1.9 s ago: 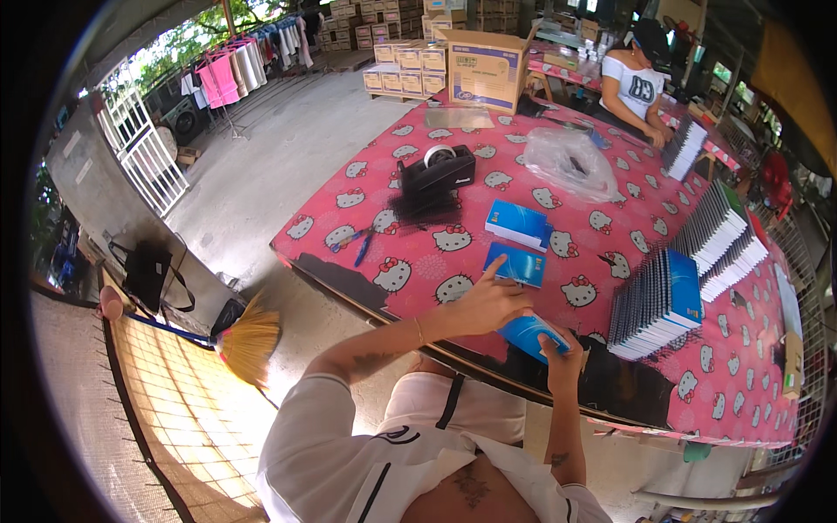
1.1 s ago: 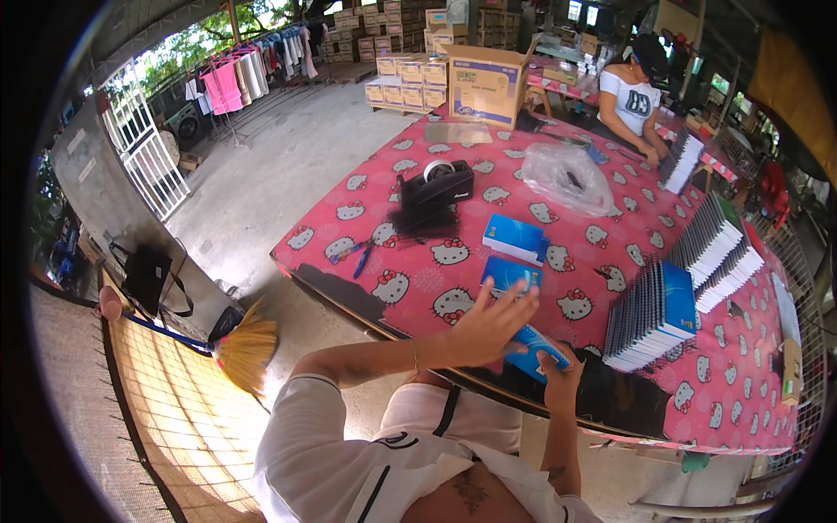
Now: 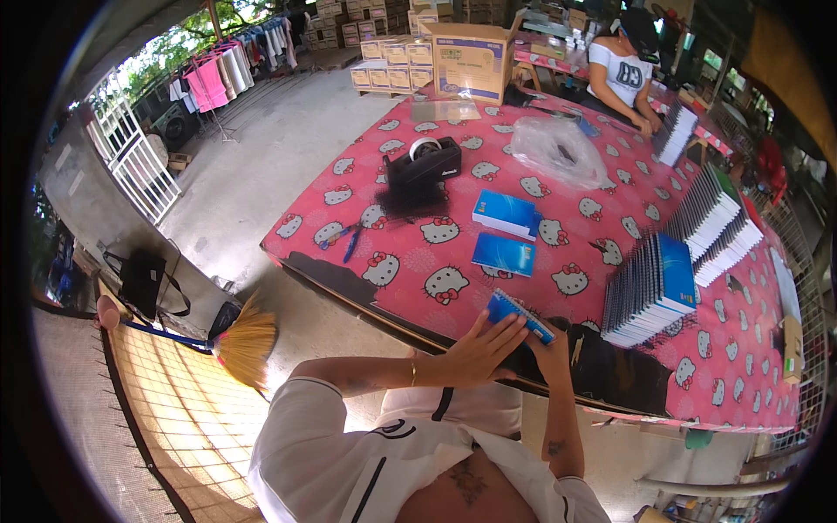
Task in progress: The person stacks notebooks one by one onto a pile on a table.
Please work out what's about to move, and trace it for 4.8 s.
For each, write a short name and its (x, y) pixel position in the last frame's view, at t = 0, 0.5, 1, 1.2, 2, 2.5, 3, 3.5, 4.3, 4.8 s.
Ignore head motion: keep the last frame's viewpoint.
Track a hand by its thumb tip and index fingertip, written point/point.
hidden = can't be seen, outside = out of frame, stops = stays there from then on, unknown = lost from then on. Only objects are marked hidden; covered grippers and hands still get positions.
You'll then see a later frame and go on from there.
blue spiral notebook: (521, 319) (530, 328) (532, 330) (532, 334) (643, 304) (674, 267) (681, 268) stops
blue spiral notebook: (504, 254) (504, 254) (504, 254) (504, 254) (504, 254) (504, 254) (513, 254) (538, 318) (527, 309) (524, 312)
left hand: (520, 368)/(528, 325) (532, 350)/(542, 300) (528, 331)/(535, 308) (529, 335)/(533, 325) (637, 299)/(650, 277) (674, 250)/(678, 239) (518, 264)/(525, 255) (505, 282)/(514, 278) (494, 288)/(497, 275) (489, 276)/(484, 277)
right hand: (525, 333)/(524, 320) (517, 339)/(517, 322) (514, 337)/(516, 320) (538, 340)/(539, 323) (598, 344)/(657, 300) (683, 282)/(693, 266) (674, 349)/(689, 331) (538, 327)/(554, 307) (532, 319)/(533, 306) (531, 320)/(530, 308)

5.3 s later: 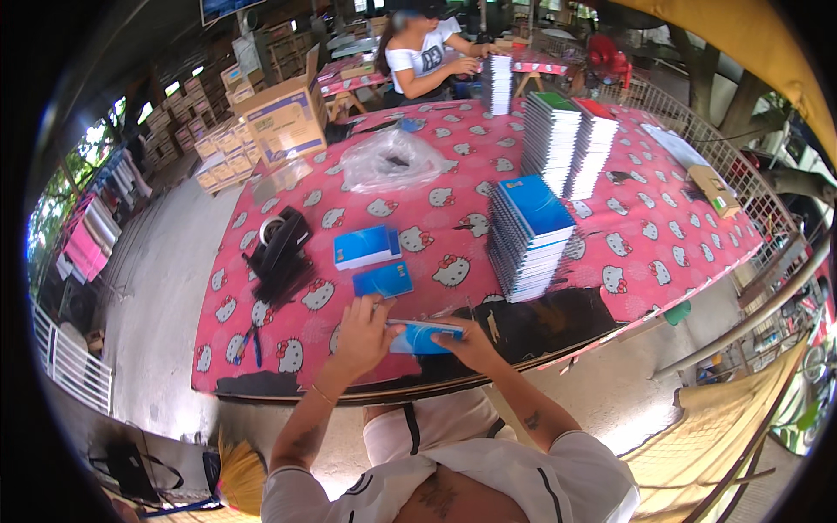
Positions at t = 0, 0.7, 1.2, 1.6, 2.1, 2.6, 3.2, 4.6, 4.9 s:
blue spiral notebook: (424, 337) (434, 336) (432, 338) (433, 339) (435, 335) (434, 335) (437, 329) (448, 336) (448, 341)
left hand: (400, 318)/(391, 303) (400, 327)/(399, 315) (405, 337)/(400, 320) (402, 339)/(402, 326) (430, 364)/(409, 323) (431, 354)/(408, 308) (456, 379)/(439, 334) (450, 333)/(449, 323) (450, 339)/(449, 329)
right hand: (434, 337)/(427, 323) (446, 338)/(437, 324) (441, 338)/(435, 322) (443, 340)/(435, 325) (439, 336)/(433, 322) (436, 337)/(429, 321) (443, 337)/(438, 321) (439, 341)/(440, 332) (461, 337)/(457, 328)

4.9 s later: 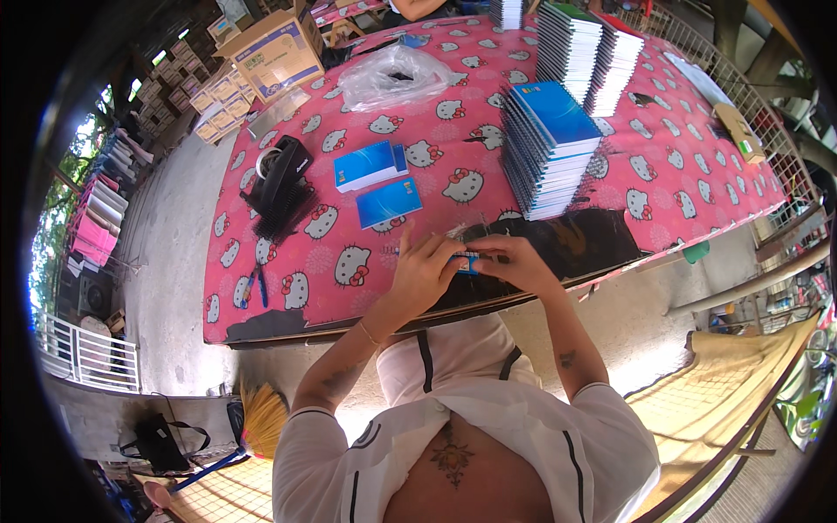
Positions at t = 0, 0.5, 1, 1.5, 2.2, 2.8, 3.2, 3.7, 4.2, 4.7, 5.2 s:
blue spiral notebook: (459, 263) (464, 260) (555, 110) stops
blue spiral notebook: (388, 203) (388, 203) (388, 203) (384, 202) (418, 270) (420, 266) (422, 260) stops
left hand: (462, 261)/(461, 249) (451, 262)/(458, 249) (525, 123)/(543, 114) (392, 222)/(393, 205) (402, 275)/(408, 253) (297, 234)/(295, 221) (303, 219)/(298, 216) (377, 261)/(376, 247) (373, 254)/(369, 255) (408, 252)/(382, 217) (425, 278)/(391, 234)
right hand: (474, 259)/(470, 248) (486, 250)/(486, 245) (577, 141)/(590, 118) (587, 213)/(588, 193) (426, 280)/(422, 246) (434, 266)/(437, 252) (435, 262)/(431, 247) stops

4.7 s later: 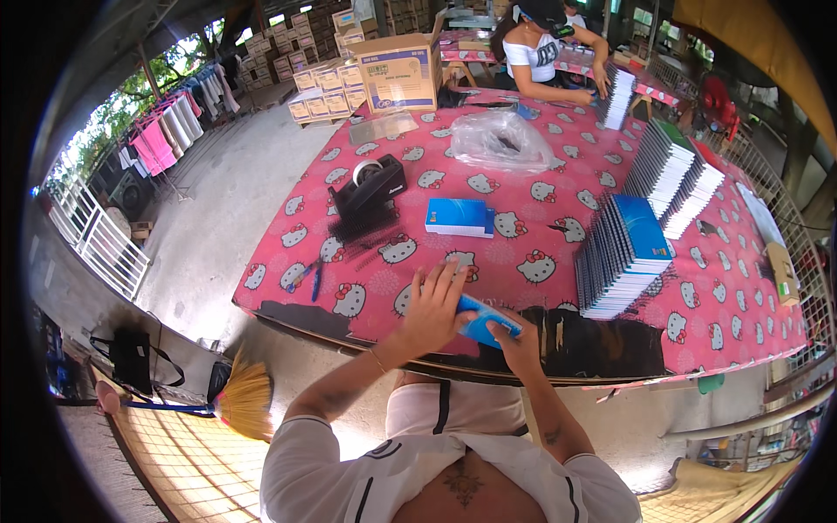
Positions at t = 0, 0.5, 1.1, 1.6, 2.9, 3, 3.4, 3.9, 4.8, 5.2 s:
blue spiral notebook: (487, 323) (490, 324) (487, 328) (484, 332) (499, 326) (495, 324) (480, 321) (496, 332) (637, 226) (644, 226)
left hand: (475, 309)/(464, 270) (479, 337)/(466, 288) (479, 313)/(482, 288) (481, 328)/(479, 316) (508, 350)/(499, 299) (505, 356)/(500, 306) (501, 356)/(504, 321) (500, 326)/(502, 316) (644, 217)/(641, 196) (539, 196)/(539, 175)
right hand: (490, 324)/(490, 313) (495, 322)/(495, 311) (490, 329)/(489, 314) (489, 335)/(486, 321) (492, 335)/(489, 319) (492, 336)/(489, 320) (490, 332)/(489, 319) (520, 333)/(522, 325) (656, 237)/(663, 218) (663, 298)/(669, 279)

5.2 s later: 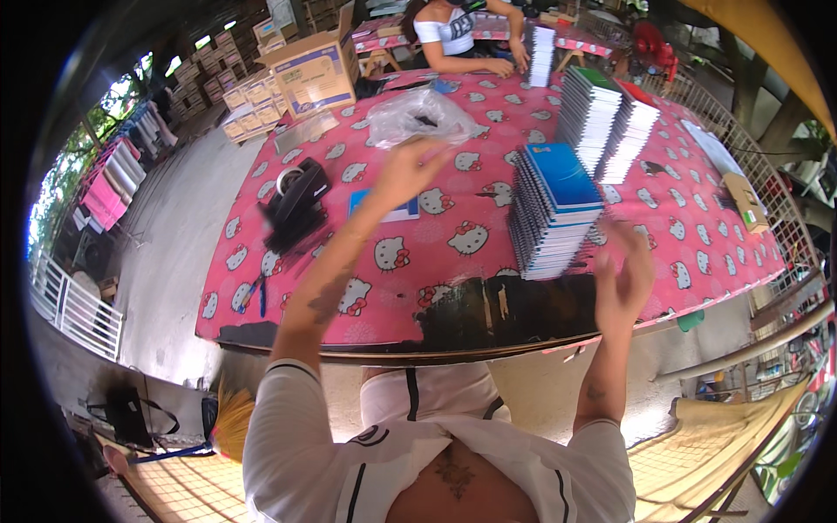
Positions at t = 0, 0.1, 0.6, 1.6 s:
small stack of unbound blue notebooks: (382, 205) (382, 205) (382, 205) (391, 222)
left hand: (447, 166)/(445, 145) (393, 204)/(393, 188) (356, 210)/(335, 215) (390, 238)/(393, 225)
right hand: (593, 246)/(596, 223) (541, 282)/(538, 264) (416, 181)/(428, 175) (398, 280)/(398, 254)

